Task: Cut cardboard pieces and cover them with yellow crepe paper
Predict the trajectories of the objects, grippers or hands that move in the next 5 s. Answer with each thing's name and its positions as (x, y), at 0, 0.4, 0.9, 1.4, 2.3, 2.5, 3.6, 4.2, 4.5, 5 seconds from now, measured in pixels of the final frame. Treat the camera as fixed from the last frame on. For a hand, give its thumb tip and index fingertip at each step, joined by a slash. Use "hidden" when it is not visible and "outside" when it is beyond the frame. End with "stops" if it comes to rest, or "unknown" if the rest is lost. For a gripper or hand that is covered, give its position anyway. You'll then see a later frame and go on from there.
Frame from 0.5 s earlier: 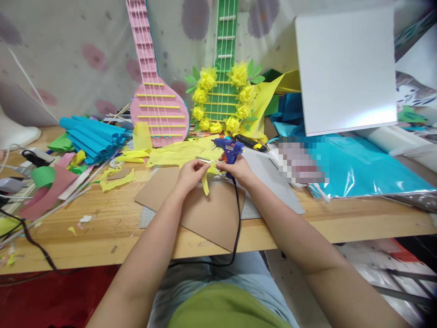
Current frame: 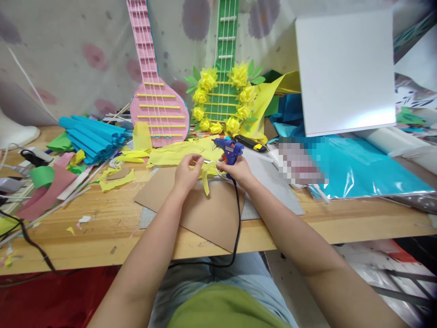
curved cardboard piece with yellow crepe paper: (206, 176) (206, 177) (209, 174) (211, 175) (214, 179) (214, 179) (213, 168) stops
left hand: (202, 159)/(200, 161) (208, 165)/(198, 165) (208, 162)/(202, 158) (213, 167)/(205, 166) (214, 173)/(205, 166) (214, 174)/(205, 167) (213, 169)/(210, 160) (209, 163)/(208, 163) (209, 168)/(208, 163) (208, 168)/(207, 163)

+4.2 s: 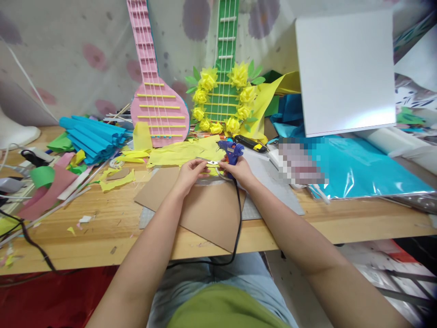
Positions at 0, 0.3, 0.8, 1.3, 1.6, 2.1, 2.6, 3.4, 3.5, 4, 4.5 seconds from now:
blue hot glue gun: (232, 149) (232, 149) (232, 149) (230, 150) (230, 150) (231, 148) (226, 155) stops
curved cardboard piece with yellow crepe paper: (212, 169) (212, 170) (213, 170) (212, 170) (212, 170) (209, 169) (201, 166) stops
left hand: (209, 163)/(208, 163) (209, 168)/(208, 163) (209, 168)/(207, 163) (207, 167)/(207, 164) (206, 163)/(206, 163) (204, 165)/(201, 165) (189, 161)/(190, 160) stops
right hand: (218, 163)/(224, 159) (219, 163)/(225, 159) (218, 163)/(224, 159) (217, 164)/(222, 161) (217, 164)/(222, 160) (221, 164)/(222, 159) (221, 159)/(224, 170) stops

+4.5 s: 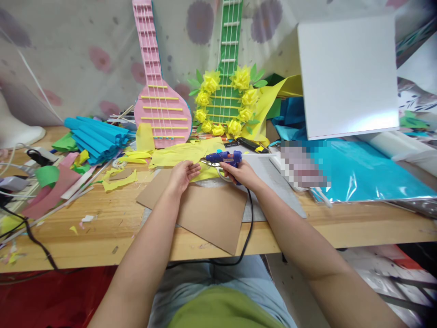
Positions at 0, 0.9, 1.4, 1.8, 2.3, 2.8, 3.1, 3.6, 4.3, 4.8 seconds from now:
blue hot glue gun: (226, 158) (251, 143) (251, 150) stops
curved cardboard piece with yellow crepe paper: (204, 168) (202, 165) (199, 164) (210, 168) (214, 168) (213, 168) (213, 168) (212, 168) (211, 164) (210, 163)
left hand: (192, 163)/(192, 163) (192, 162)/(191, 163) (196, 161)/(188, 167) (207, 165)/(201, 169) (210, 168)/(204, 170) (208, 167)/(203, 169) (208, 167)/(204, 169) (207, 167)/(203, 169) (216, 168)/(209, 168) (214, 166)/(206, 162)
right hand: (220, 163)/(226, 175) (244, 147)/(245, 157) (243, 156)/(250, 157) (228, 167)/(237, 171) (216, 164)/(224, 157) (214, 168)/(220, 157) (214, 166)/(221, 157) (217, 162)/(224, 157) (215, 164)/(221, 160) (213, 168)/(220, 166)

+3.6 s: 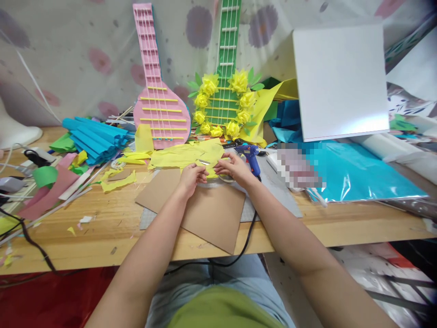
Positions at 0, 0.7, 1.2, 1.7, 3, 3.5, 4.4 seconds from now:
blue hot glue gun: (250, 154) (250, 154) (250, 154) (250, 154) (248, 152) (226, 159) (219, 162)
curved cardboard piece with yellow crepe paper: (211, 169) (210, 165) (209, 164) (208, 165) (191, 163) (190, 166) (193, 168)
left hand: (206, 167)/(202, 169) (215, 168)/(208, 169) (213, 166)/(205, 163) (209, 164)/(204, 162) (188, 158)/(188, 161) (190, 160)/(191, 161) (193, 163)/(196, 164)
right hand: (216, 162)/(222, 158) (213, 165)/(220, 161) (211, 169)/(219, 167) (213, 168)/(210, 167) (241, 157)/(248, 158) (221, 165)/(226, 173) (214, 168)/(217, 171)

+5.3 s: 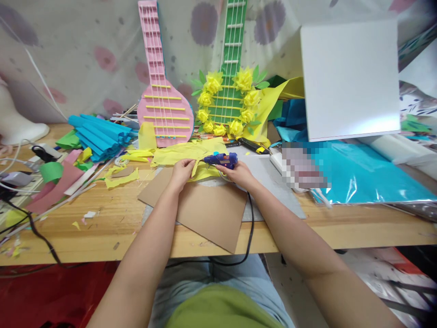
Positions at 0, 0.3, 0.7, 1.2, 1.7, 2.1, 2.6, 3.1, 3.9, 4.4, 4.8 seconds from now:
blue hot glue gun: (222, 160) (221, 161) (221, 162) (239, 151) (253, 149) (256, 152) stops
curved cardboard piece with yellow crepe paper: (196, 166) (196, 166) (196, 166) (195, 165) (194, 161) (202, 161) (212, 163) (213, 164) (214, 166) (214, 165) (210, 166)
left hand: (196, 161)/(198, 163) (196, 161)/(198, 163) (196, 161)/(198, 163) (195, 160)/(196, 162) (197, 159)/(193, 161) (204, 160)/(196, 163) (217, 168)/(209, 169) (218, 167)/(210, 170) (217, 169)/(209, 170) (214, 165)/(206, 167) (192, 153)/(189, 161)
right hand: (217, 167)/(219, 169) (216, 167)/(218, 170) (216, 169)/(218, 171) (233, 156)/(235, 165) (245, 154)/(252, 158) (237, 171)/(249, 173) (214, 164)/(217, 161) (214, 161)/(218, 161) (216, 162)/(222, 158) (219, 163)/(222, 162) (219, 168)/(224, 170)

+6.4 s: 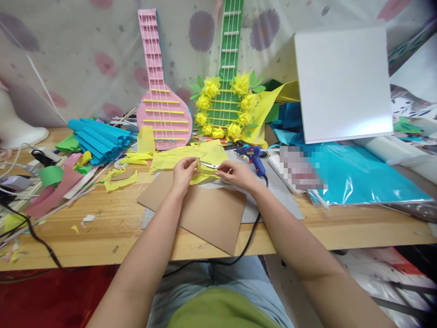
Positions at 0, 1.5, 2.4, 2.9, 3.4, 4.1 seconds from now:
blue hot glue gun: (255, 155) (226, 160) (227, 160) (228, 160) (250, 152) (251, 154)
right hand: (219, 173)/(222, 174) (222, 167)/(221, 161) (223, 167)/(221, 162) (224, 167)/(223, 161) (243, 155)/(248, 159) (206, 160)/(214, 156)

